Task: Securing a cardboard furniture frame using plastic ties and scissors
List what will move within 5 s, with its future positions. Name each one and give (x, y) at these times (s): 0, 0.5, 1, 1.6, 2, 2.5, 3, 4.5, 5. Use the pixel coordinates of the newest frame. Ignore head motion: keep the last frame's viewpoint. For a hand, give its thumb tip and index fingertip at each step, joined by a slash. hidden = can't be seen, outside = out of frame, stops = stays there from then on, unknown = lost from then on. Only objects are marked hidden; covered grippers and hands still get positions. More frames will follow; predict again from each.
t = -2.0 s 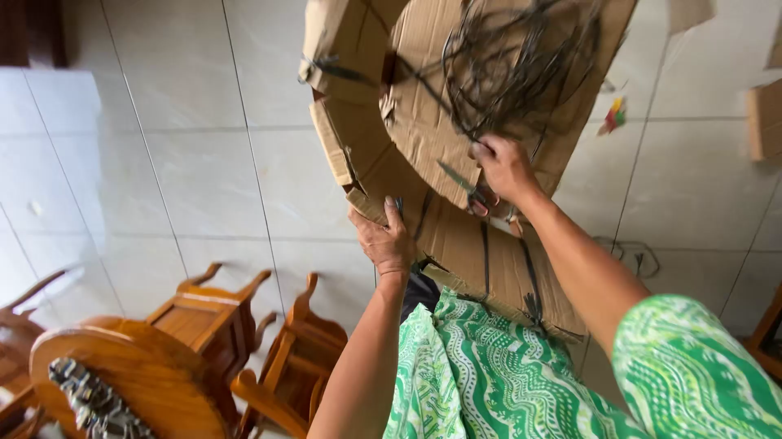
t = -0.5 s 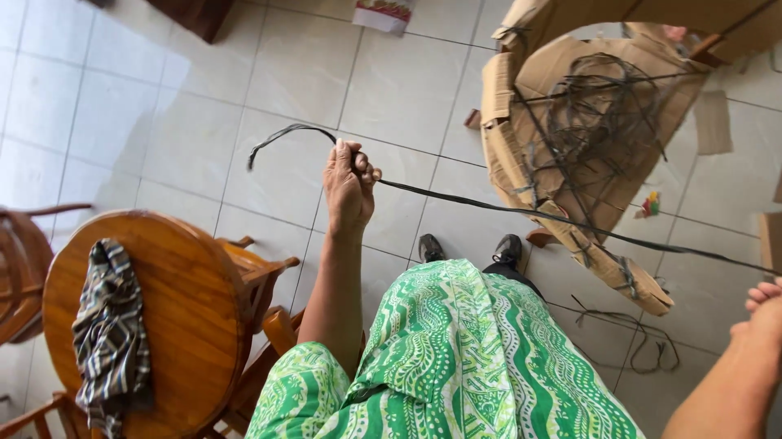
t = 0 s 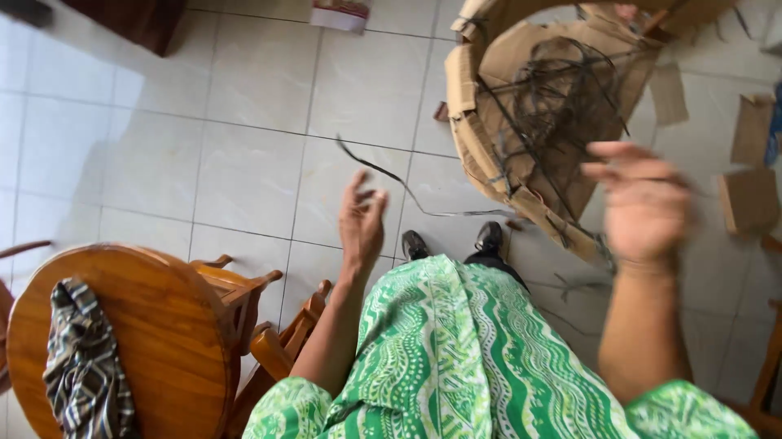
black plastic tie: (409, 195) (458, 224) (494, 149) (591, 182) (542, 221) (554, 199) (431, 88) (500, 121) (501, 132)
left hand: (383, 195)/(362, 173) (456, 240)/(462, 236) (470, 141)/(466, 152) (478, 110)/(465, 112) (428, 141)/(432, 149) (466, 128)/(465, 134) (391, 59)/(397, 70) (471, 67)/(473, 75) (472, 87)/(473, 86)
right hand: (640, 191)/(629, 187) (463, 224)/(468, 231) (532, 148)/(511, 149) (584, 129)/(580, 128) (491, 136)/(488, 138) (476, 147)/(480, 150) (525, 107)/(529, 119) (509, 27)/(506, 16) (472, 44)/(461, 42)

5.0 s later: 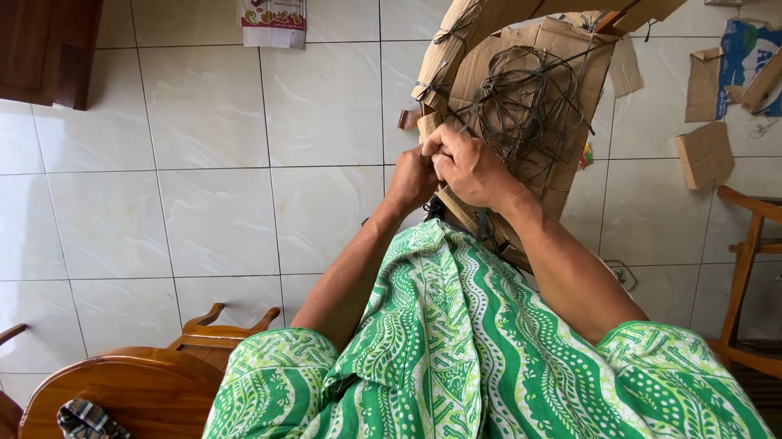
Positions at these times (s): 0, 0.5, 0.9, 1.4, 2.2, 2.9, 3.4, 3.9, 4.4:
black plastic tie: (479, 219) (445, 144) (464, 138) (442, 145) (433, 135) (436, 151) (424, 149) (433, 158) (424, 159)
left hand: (441, 163)/(441, 159) (441, 154)/(438, 164) (437, 152)/(440, 155) (442, 151)/(445, 151) (443, 139)/(437, 155) (434, 137)/(430, 152) (418, 157)/(415, 139) (429, 151)/(424, 173) (385, 175)/(377, 188)
right hand: (438, 151)/(426, 150) (460, 139)/(452, 132) (504, 132)/(498, 118) (447, 130)/(447, 123) (481, 128)/(470, 103) (441, 160)/(436, 133) (441, 158)/(436, 160) (441, 151)/(440, 150) (469, 142)/(472, 147)

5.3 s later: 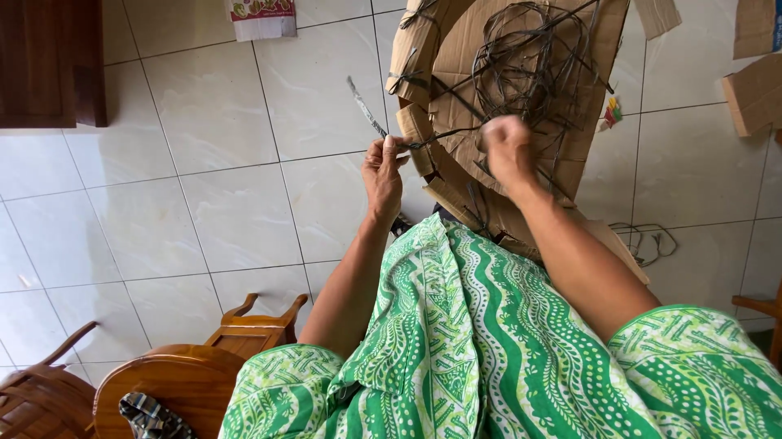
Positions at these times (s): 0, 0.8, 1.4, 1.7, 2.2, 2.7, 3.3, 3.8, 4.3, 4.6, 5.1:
black plastic tie: (422, 143) (429, 135) (429, 132) (439, 144) (427, 140) (425, 141) (421, 142) (417, 151) (418, 152) (417, 150) (426, 145)
left hand: (389, 136)/(401, 140) (427, 135)/(425, 143) (425, 137)/(423, 144) (430, 143)/(429, 144) (424, 143)/(423, 128) (421, 151)/(419, 135) (415, 151)/(417, 145) (401, 156)/(398, 160) (394, 160)/(390, 166) (416, 161)/(412, 143) (424, 152)/(427, 145)
right hand: (491, 121)/(488, 122) (441, 119)/(434, 130) (438, 141)/(434, 139) (455, 153)/(453, 153) (436, 136)/(439, 132) (435, 133)/(440, 130) (423, 147)/(425, 143) (448, 148)/(448, 148) (460, 147)/(461, 150) (464, 152)/(462, 153) (469, 149)/(468, 151)

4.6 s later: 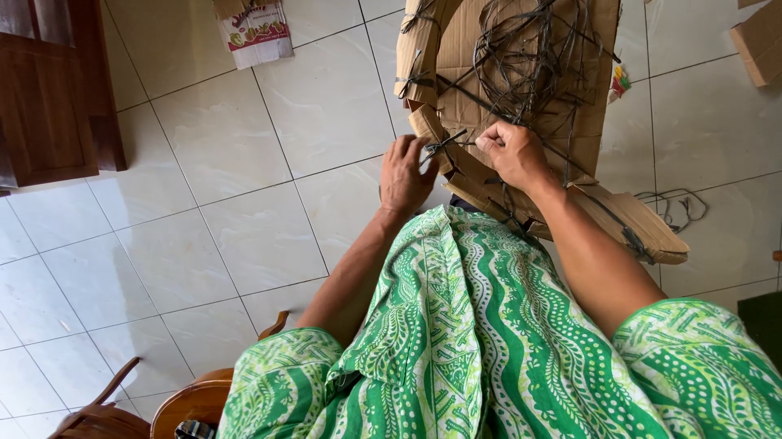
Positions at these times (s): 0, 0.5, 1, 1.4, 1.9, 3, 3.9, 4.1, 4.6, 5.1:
red-handled scissors: (536, 172) (536, 172) (536, 172) (536, 172) (522, 173) (565, 181) (504, 147) (539, 171) (514, 148) (472, 105)
black plastic tie: (435, 148) (444, 141) (467, 139) (442, 126) (402, 92) (435, 137) stops
short plastic tie offcut: hidden hidden hidden hidden hidden (438, 98) (318, 100) (248, 148) hidden hidden
left hand: (436, 158)/(429, 141) (442, 148)/(445, 141) (440, 150)/(440, 143) (453, 135)/(438, 137) (442, 117)/(434, 130) (439, 87)/(437, 98) (325, 94)/(326, 92) (265, 173)/(258, 186) (432, 60)/(391, 41) (423, 57)/(391, 19)
right hand: (483, 143)/(481, 144) (489, 138)/(487, 141) (548, 129)/(552, 121) (588, 204)/(587, 196) (538, 185)/(539, 178) (564, 201)/(567, 174) (499, 173)/(506, 146) (534, 196)/(545, 174) (520, 165)/(521, 153) (470, 127)/(477, 113)

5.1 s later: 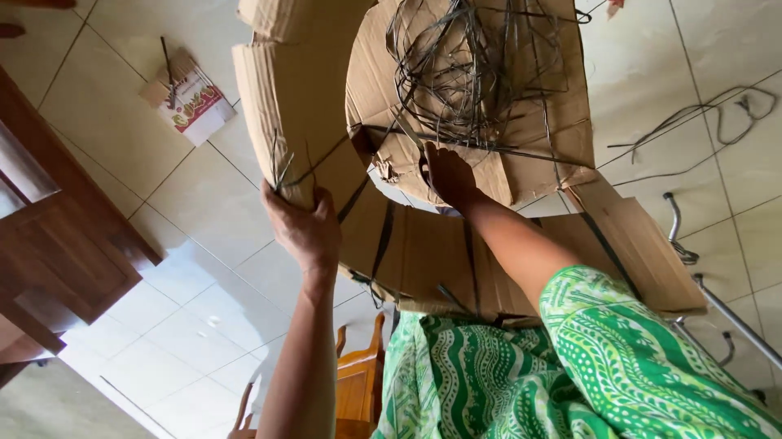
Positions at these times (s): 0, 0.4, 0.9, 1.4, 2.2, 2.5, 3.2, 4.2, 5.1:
red-handled scissors: (420, 149) (435, 142) stops
black plastic tie: hidden hidden (462, 32) (691, 75) (353, 335) (340, 333) (247, 376) (444, 168) (356, 123)
left hand: (321, 189)/(267, 172) (322, 193)/(265, 176) (324, 202)/(269, 181) (323, 193)/(266, 171) (128, 300)/(172, 315) (51, 308)/(77, 310) (11, 402)/(41, 392) (221, 184)/(242, 198) (336, 124)/(341, 123)
right hand: (427, 172)/(431, 151) (448, 146)/(453, 144) (465, 28)/(466, 21) (725, 97)/(681, 95) (507, 345)/(500, 341) (569, 342)/(557, 347) (520, 368)/(527, 352) (452, 202)/(455, 192) (394, 137)/(394, 137)

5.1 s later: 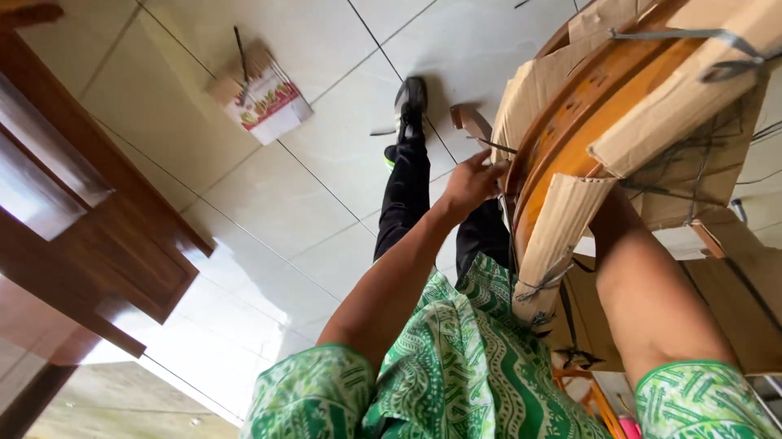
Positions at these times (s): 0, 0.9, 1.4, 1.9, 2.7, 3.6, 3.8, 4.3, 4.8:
black plastic tie: (495, 146) (631, 231) (563, 253) (578, 247) (545, 194) (559, 214) (583, 236) (593, 241) (564, 216)
left hand: (505, 163)/(494, 154) (472, 191)/(482, 190) (551, 257)/(568, 248) (562, 245)/(559, 239) (550, 188)/(541, 180) (522, 226)/(504, 227) (562, 236)/(564, 230) (562, 237)/(573, 231) (570, 216)/(565, 204)
right hand: (521, 155)/(518, 154) (636, 248)/(621, 247) (562, 270)/(561, 260) (609, 258)/(607, 252) (555, 242)/(551, 240) (600, 216)/(594, 222) (625, 263)/(613, 259) (651, 255)/(637, 228) (566, 219)/(571, 216)

